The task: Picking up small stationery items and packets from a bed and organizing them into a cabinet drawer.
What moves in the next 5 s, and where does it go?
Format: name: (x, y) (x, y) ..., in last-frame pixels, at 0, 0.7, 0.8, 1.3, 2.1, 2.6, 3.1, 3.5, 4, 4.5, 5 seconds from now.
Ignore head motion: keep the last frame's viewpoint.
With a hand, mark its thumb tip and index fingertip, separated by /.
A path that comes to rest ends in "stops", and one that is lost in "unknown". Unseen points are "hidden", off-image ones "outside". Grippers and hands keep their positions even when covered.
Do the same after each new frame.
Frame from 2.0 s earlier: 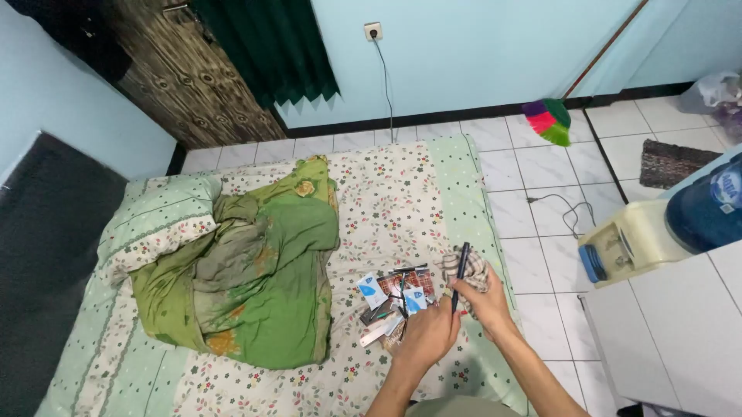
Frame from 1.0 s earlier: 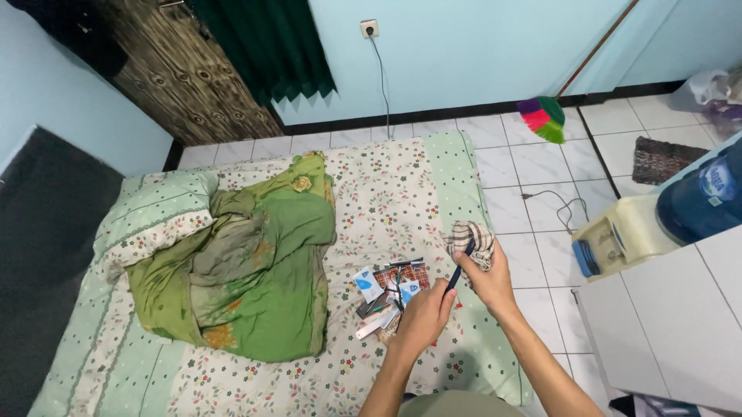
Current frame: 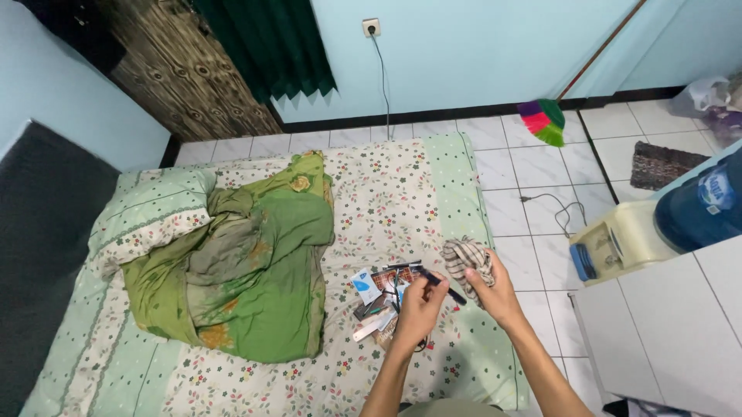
dark blue pen: (442, 285) (448, 282) (457, 291) (467, 274) (418, 278) outside outside outside outside outside outside
striped beige cloth: (468, 262) (468, 266) (474, 265) (454, 269) (463, 337) (608, 380) outside outside outside outside outside
left hand: (446, 281)/(449, 288) (424, 285)/(435, 280) (442, 302)/(444, 320) (452, 300)/(452, 294) (403, 257)/(402, 273) (623, 397)/(589, 352) outside outside outside/(722, 409) outside outside
right hand: (466, 267)/(466, 251) (466, 264)/(467, 253) (469, 262)/(468, 252) (457, 271)/(454, 259) (467, 351)/(468, 343) outside/(621, 395) outside outside outside outside outside

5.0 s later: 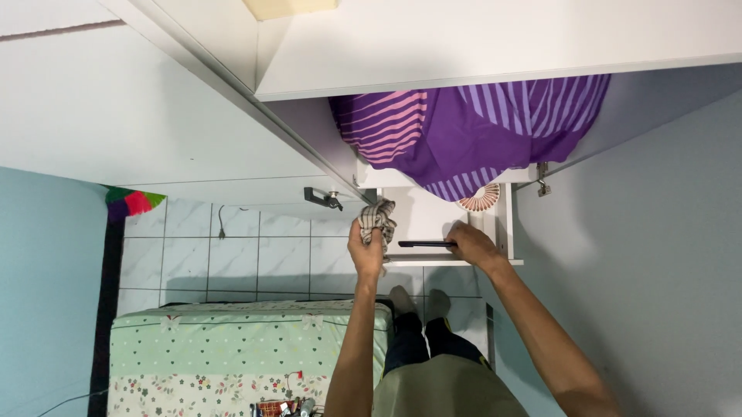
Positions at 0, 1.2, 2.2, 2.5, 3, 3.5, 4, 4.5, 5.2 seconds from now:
dark blue pen: (427, 243) (415, 252) (414, 250) (422, 223) (392, 229) (393, 228) (409, 219) (411, 250) (421, 255)
left hand: (377, 230)/(371, 214) (375, 232)/(366, 215) (378, 233)/(367, 216) (375, 233)/(363, 216) (366, 237)/(355, 222) (370, 239)/(359, 222) (373, 238)/(361, 223) (380, 237)/(368, 222) (388, 235)/(377, 219)
right hand: (449, 250)/(447, 245) (440, 251)/(434, 249) (429, 251)/(434, 248) (424, 241)/(430, 243) (399, 246)/(395, 243) (394, 232)/(394, 228) (415, 233)/(415, 228) (426, 251)/(422, 248) (448, 239)/(437, 229)

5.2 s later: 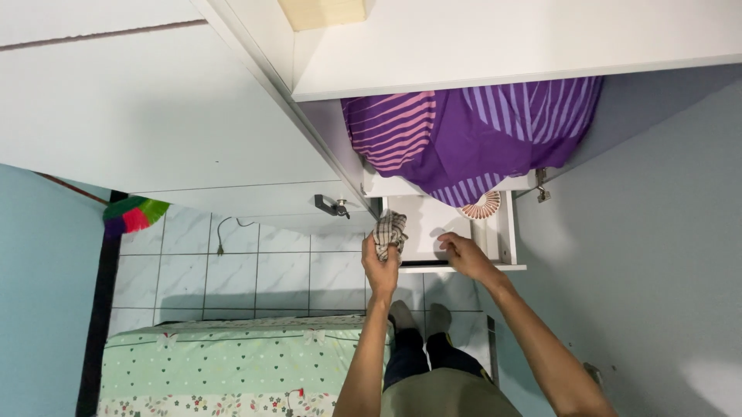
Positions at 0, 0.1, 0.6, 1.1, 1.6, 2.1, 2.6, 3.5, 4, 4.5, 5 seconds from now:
striped beige cloth: (391, 234) (386, 238) (391, 291) (318, 401) outside (311, 410) outside outside outside outside outside
left hand: (391, 244)/(381, 228) (387, 248)/(378, 232) (386, 305)/(394, 308) outside outside outside outside outside outside outside outside
right hand: (449, 248)/(438, 239) (445, 248)/(435, 237) (363, 287)/(391, 275) outside/(315, 390) outside (300, 416)/(302, 403) outside outside outside outside outside

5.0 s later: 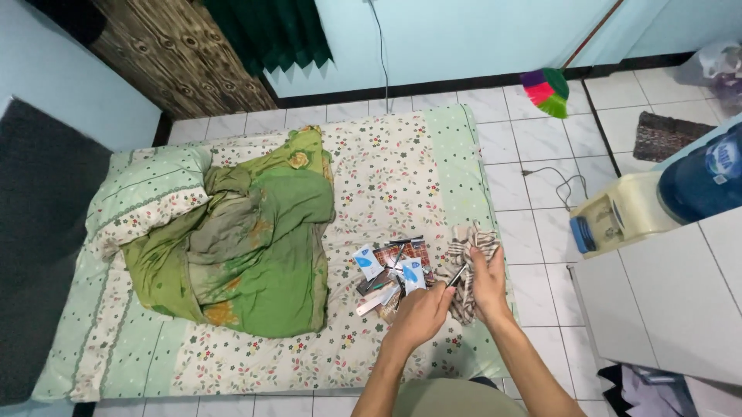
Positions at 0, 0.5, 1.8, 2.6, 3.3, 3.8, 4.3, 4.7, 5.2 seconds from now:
striped beige cloth: (471, 266) (475, 260) (463, 247) (463, 247) (451, 272) (484, 249) (451, 271) (443, 301) (462, 276)
dark green pencil: (457, 276) (454, 279) (446, 279) (443, 279) (435, 284) (445, 254) (454, 297) (419, 280) (464, 263)
left hand: (452, 292)/(440, 308) (446, 300)/(430, 317) (440, 295)/(428, 315) (437, 298)/(425, 318) (432, 298)/(420, 318) (435, 286)/(432, 305) (426, 283)/(430, 287) (406, 261)/(411, 273) (440, 293)/(441, 296)
right hand: (476, 248)/(477, 239) (480, 241)/(479, 225) (464, 253)/(462, 243) (459, 252)/(457, 245) (445, 267)/(441, 263) (495, 227)/(492, 221) (447, 279)/(442, 280) (446, 313)/(435, 301) (468, 259)/(464, 248)

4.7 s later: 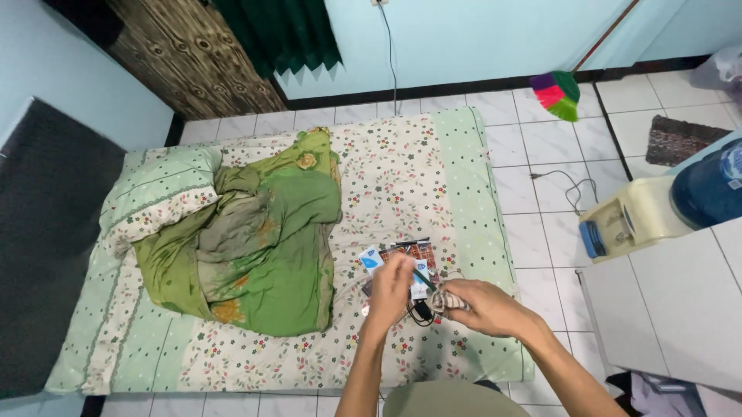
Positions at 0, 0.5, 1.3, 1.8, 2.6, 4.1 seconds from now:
striped beige cloth: (448, 301) (468, 276) (472, 267) (460, 277) (466, 280) (461, 272)
dark green pencil: (424, 279) (470, 264) (461, 280) (446, 290) (451, 297) (473, 274)
left hand: (411, 260)/(416, 272) (445, 292)/(446, 296) (455, 299)/(447, 309) (447, 304)/(440, 313) (424, 283)/(425, 291) (442, 288)/(446, 283)
right hand: (450, 313)/(440, 301) (474, 259)/(470, 248) (468, 248)/(458, 252) (447, 263)/(444, 273) (461, 263)/(448, 268) (474, 256)/(459, 264)

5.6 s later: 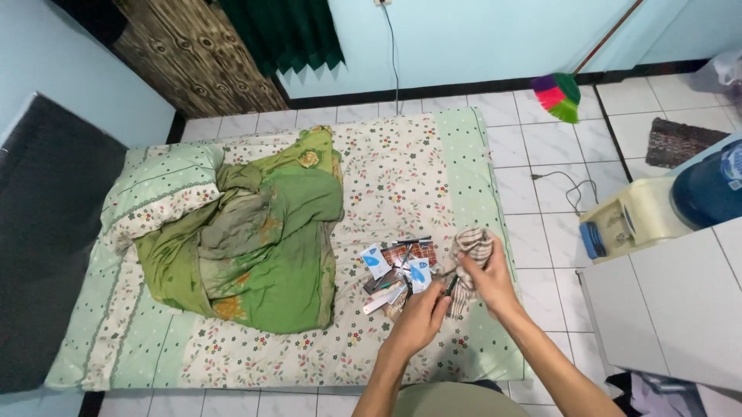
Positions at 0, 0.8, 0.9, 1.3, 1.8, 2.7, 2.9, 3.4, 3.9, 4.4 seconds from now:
striped beige cloth: (470, 262) (512, 233) (514, 236) (480, 251) (466, 254) (440, 304) (456, 302) (463, 280) (468, 277) (481, 255)
dark green pencil: (452, 284) (459, 259) (442, 252) (458, 271) (454, 283) (425, 282) (427, 281) (467, 258) (471, 264) (470, 266)
left hand: (449, 297)/(449, 299) (440, 291)/(442, 289) (429, 285)/(429, 283) (453, 289)/(453, 285) (455, 292)/(455, 299) (413, 257)/(414, 273) (397, 258)/(401, 272) (453, 296)/(447, 306) (455, 300)/(453, 307) (461, 287)/(458, 298)
right hand: (460, 257)/(477, 230) (526, 219)/(521, 218) (523, 220)/(519, 214) (478, 243)/(481, 229) (468, 246)/(460, 239) (439, 309)/(437, 303) (453, 305)/(441, 297) (477, 270)/(468, 263) (463, 271)/(460, 262) (476, 244)/(474, 236)

